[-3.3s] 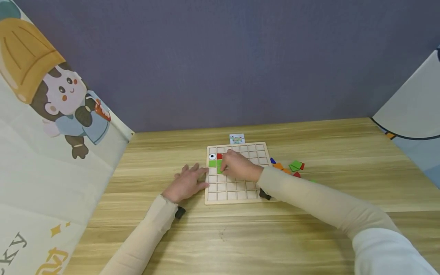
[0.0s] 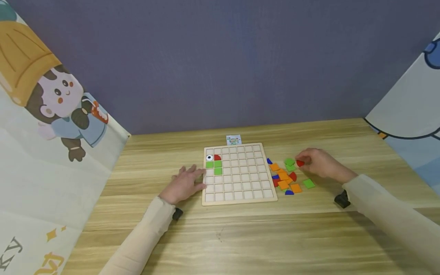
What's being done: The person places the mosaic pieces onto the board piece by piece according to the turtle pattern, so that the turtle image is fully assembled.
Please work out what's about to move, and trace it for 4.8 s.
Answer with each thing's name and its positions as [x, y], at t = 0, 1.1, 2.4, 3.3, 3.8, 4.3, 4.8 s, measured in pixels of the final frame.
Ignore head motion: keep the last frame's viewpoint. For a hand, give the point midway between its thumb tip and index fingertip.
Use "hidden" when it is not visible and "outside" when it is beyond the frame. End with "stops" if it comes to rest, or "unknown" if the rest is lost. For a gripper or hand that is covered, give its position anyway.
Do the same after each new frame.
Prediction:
red quarter-circle tile: [300, 163] [281, 161] [232, 175] [219, 180] [219, 180] [218, 179] [214, 185]
right hand: [302, 165] [284, 165] [235, 178] [220, 183] stops

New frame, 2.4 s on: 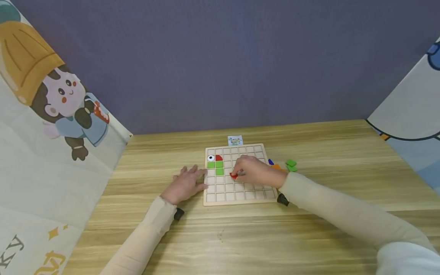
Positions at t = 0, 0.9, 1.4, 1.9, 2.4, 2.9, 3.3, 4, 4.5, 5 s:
red quarter-circle tile: [234, 176] [220, 180] [220, 180] [220, 179] [216, 186] stops
red quarter-circle tile: [292, 182] [292, 182] [292, 182] [292, 182] [292, 182] [292, 182] [292, 182] [292, 182] [292, 182] [289, 193]
right hand: [236, 179] [222, 183] [221, 183] [221, 183] [224, 183] [245, 175] [269, 170] [292, 186] [298, 194] [300, 193]

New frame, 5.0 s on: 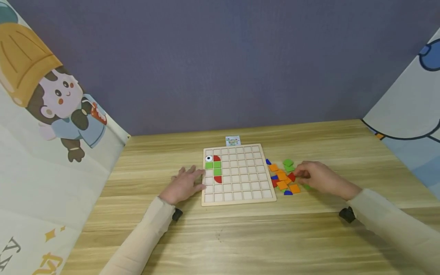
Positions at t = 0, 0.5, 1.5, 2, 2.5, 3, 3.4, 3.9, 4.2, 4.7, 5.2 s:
red quarter-circle tile: [291, 176] [293, 177] [292, 176] [293, 175] [289, 173] [270, 163] [247, 161] [230, 162] [225, 164] stops
right hand: [300, 181] [297, 181] [296, 178] [296, 175] [293, 177] [272, 167] [249, 165] [231, 165] stops

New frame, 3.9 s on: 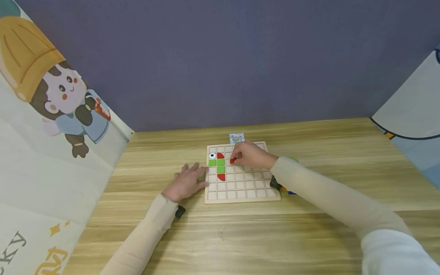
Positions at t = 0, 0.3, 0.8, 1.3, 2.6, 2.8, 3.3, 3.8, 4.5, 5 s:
right hand: [235, 163] [230, 164] [230, 164] [232, 162] [276, 162] [267, 165] [237, 166] [239, 167] [275, 167] [285, 172]

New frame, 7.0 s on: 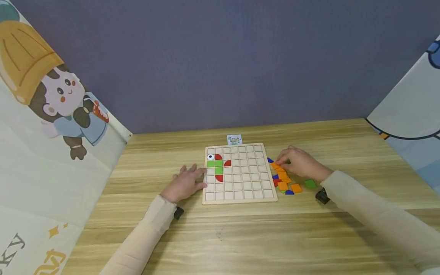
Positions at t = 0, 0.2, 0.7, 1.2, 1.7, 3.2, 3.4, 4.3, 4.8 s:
orange square tile: [276, 165] [278, 165] [276, 161] [256, 159] [238, 165] [227, 170] stops
right hand: [282, 167] [284, 168] [280, 164] [261, 162] [241, 167] [231, 172] [231, 172] [230, 174] [239, 169]

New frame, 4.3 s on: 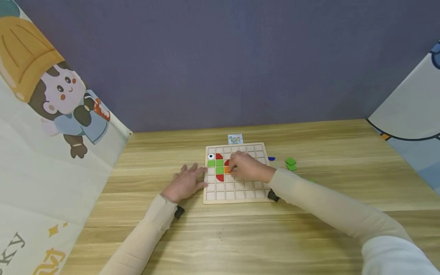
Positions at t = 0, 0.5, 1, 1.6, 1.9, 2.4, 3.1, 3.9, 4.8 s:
orange square tile: [284, 176] [284, 176] [284, 176] [284, 176] [284, 176] [283, 176] [265, 171] [231, 177] [228, 177]
right hand: [231, 174] [240, 169] [260, 169] [284, 175] [289, 179] [288, 180] [269, 175] [234, 180] [231, 181]

